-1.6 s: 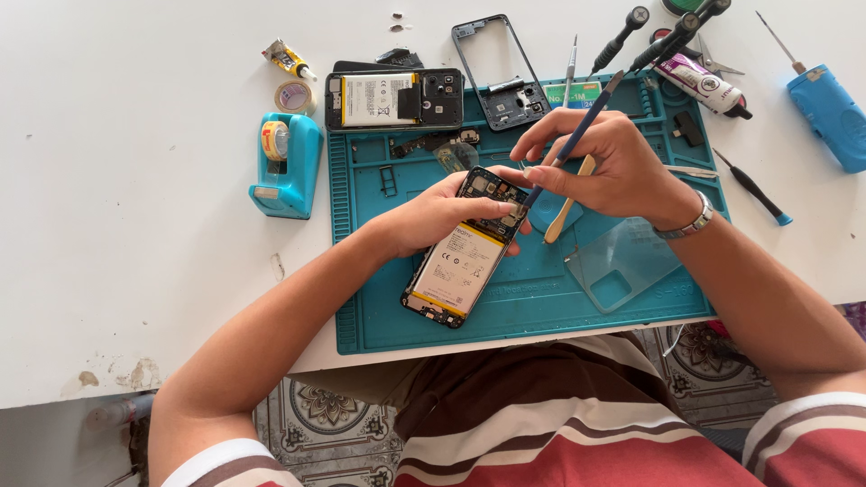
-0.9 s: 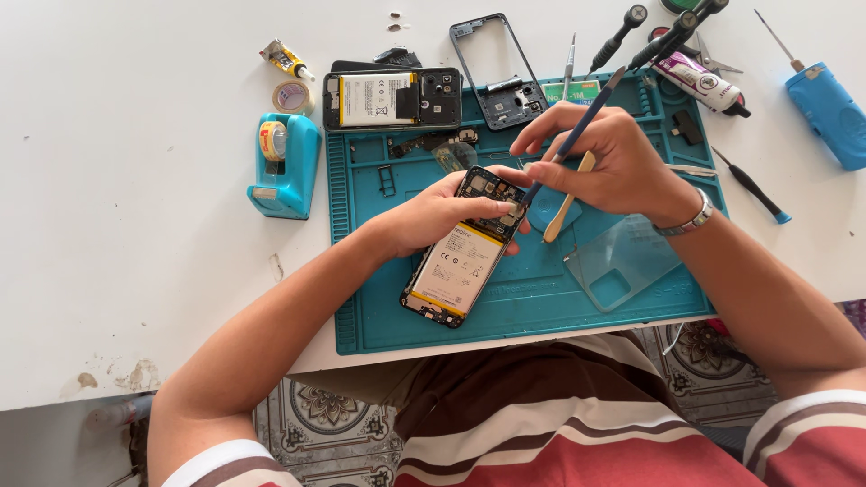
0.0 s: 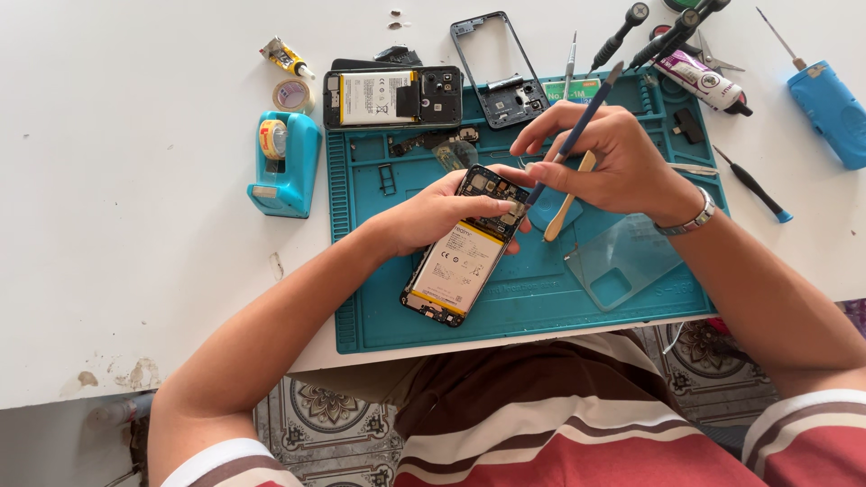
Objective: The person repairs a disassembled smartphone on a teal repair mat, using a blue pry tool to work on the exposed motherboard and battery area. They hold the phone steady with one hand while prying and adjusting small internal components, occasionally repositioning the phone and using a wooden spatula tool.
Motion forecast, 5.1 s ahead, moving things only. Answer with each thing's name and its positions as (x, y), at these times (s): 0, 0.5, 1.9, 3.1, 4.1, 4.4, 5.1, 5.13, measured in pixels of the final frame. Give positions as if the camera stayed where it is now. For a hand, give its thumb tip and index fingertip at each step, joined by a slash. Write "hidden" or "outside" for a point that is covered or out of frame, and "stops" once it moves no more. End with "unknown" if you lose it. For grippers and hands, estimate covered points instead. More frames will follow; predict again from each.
blue pry tool: (572, 137) (573, 120) (557, 148) stops
left hand: (509, 206)/(529, 186) (507, 208)/(530, 199) (494, 204)/(525, 179) (495, 201)/(522, 178) (494, 200)/(522, 175) (494, 195)/(523, 182) (498, 185)/(525, 183) (498, 185)/(525, 182)
right hand: (539, 174)/(544, 177) (541, 154)/(555, 164) (524, 183)/(522, 182) stops

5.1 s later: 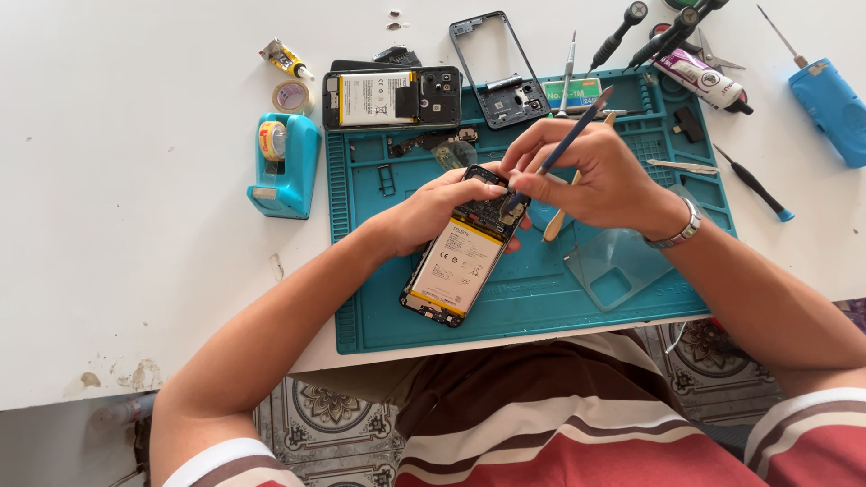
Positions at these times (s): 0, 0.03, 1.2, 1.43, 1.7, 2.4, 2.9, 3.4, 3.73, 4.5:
right hand: (520, 184)/(519, 187) (521, 181)/(520, 185) (523, 176)/(521, 181) (521, 179)/(520, 183) (523, 170)/(518, 175) (522, 172)/(520, 177) (522, 172)/(520, 177) (525, 165)/(525, 171) (523, 173)/(522, 177) (519, 177)/(518, 179)

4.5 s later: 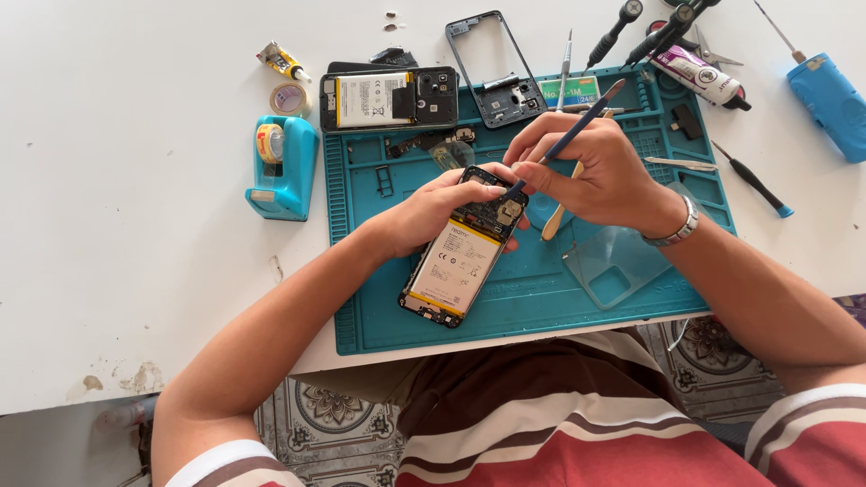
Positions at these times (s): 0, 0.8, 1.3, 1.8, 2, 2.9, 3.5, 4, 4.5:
opened smartphone with exposed battery and motherboard: (463, 248) (463, 247) (462, 248) (462, 248) (464, 247) (462, 247) (463, 247) (463, 247) (448, 264)
blue pry tool: (562, 143) (555, 147) (555, 145) (555, 148) (559, 142) (550, 156) (554, 150) (557, 146) (548, 162)
left hand: (496, 187)/(521, 187) (496, 187)/(521, 189) (496, 185)/(521, 186) (497, 186)/(522, 190) (496, 188)/(521, 190) (495, 186)/(522, 190) (496, 186)/(521, 190) (497, 187)/(522, 188) (500, 185)/(528, 238)
right hand: (516, 177)/(515, 179) (515, 178)/(514, 180) (516, 181)/(516, 181) (516, 182)/(517, 185) (517, 179)/(516, 182) (513, 191)/(517, 193) (514, 189)/(516, 190) (517, 182)/(517, 185) (515, 212)/(517, 209)

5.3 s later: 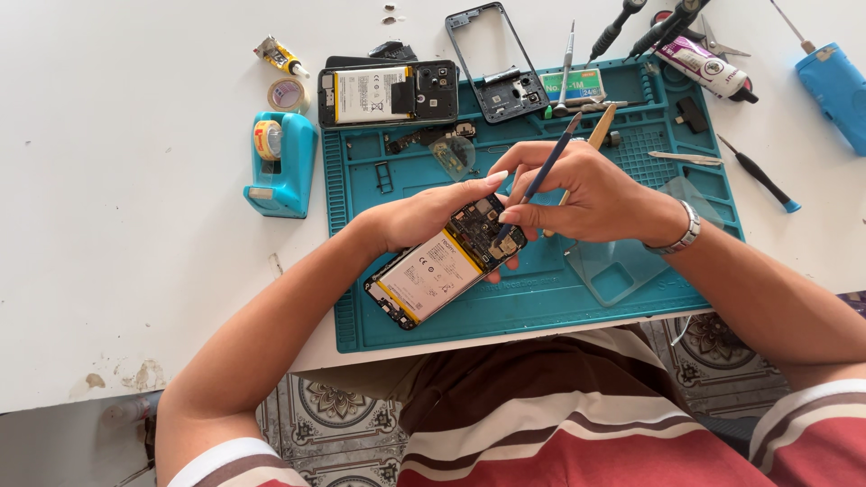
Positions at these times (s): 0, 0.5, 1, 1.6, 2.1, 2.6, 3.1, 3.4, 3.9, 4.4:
right hand: (508, 221)/(514, 219) (512, 221)/(519, 219) (512, 223)/(519, 219) (512, 224)/(515, 219) (507, 228)/(509, 220) (510, 225)/(507, 218) (510, 230)/(508, 220) (510, 235)/(508, 223) (509, 239)/(508, 229) (509, 219)/(519, 220)

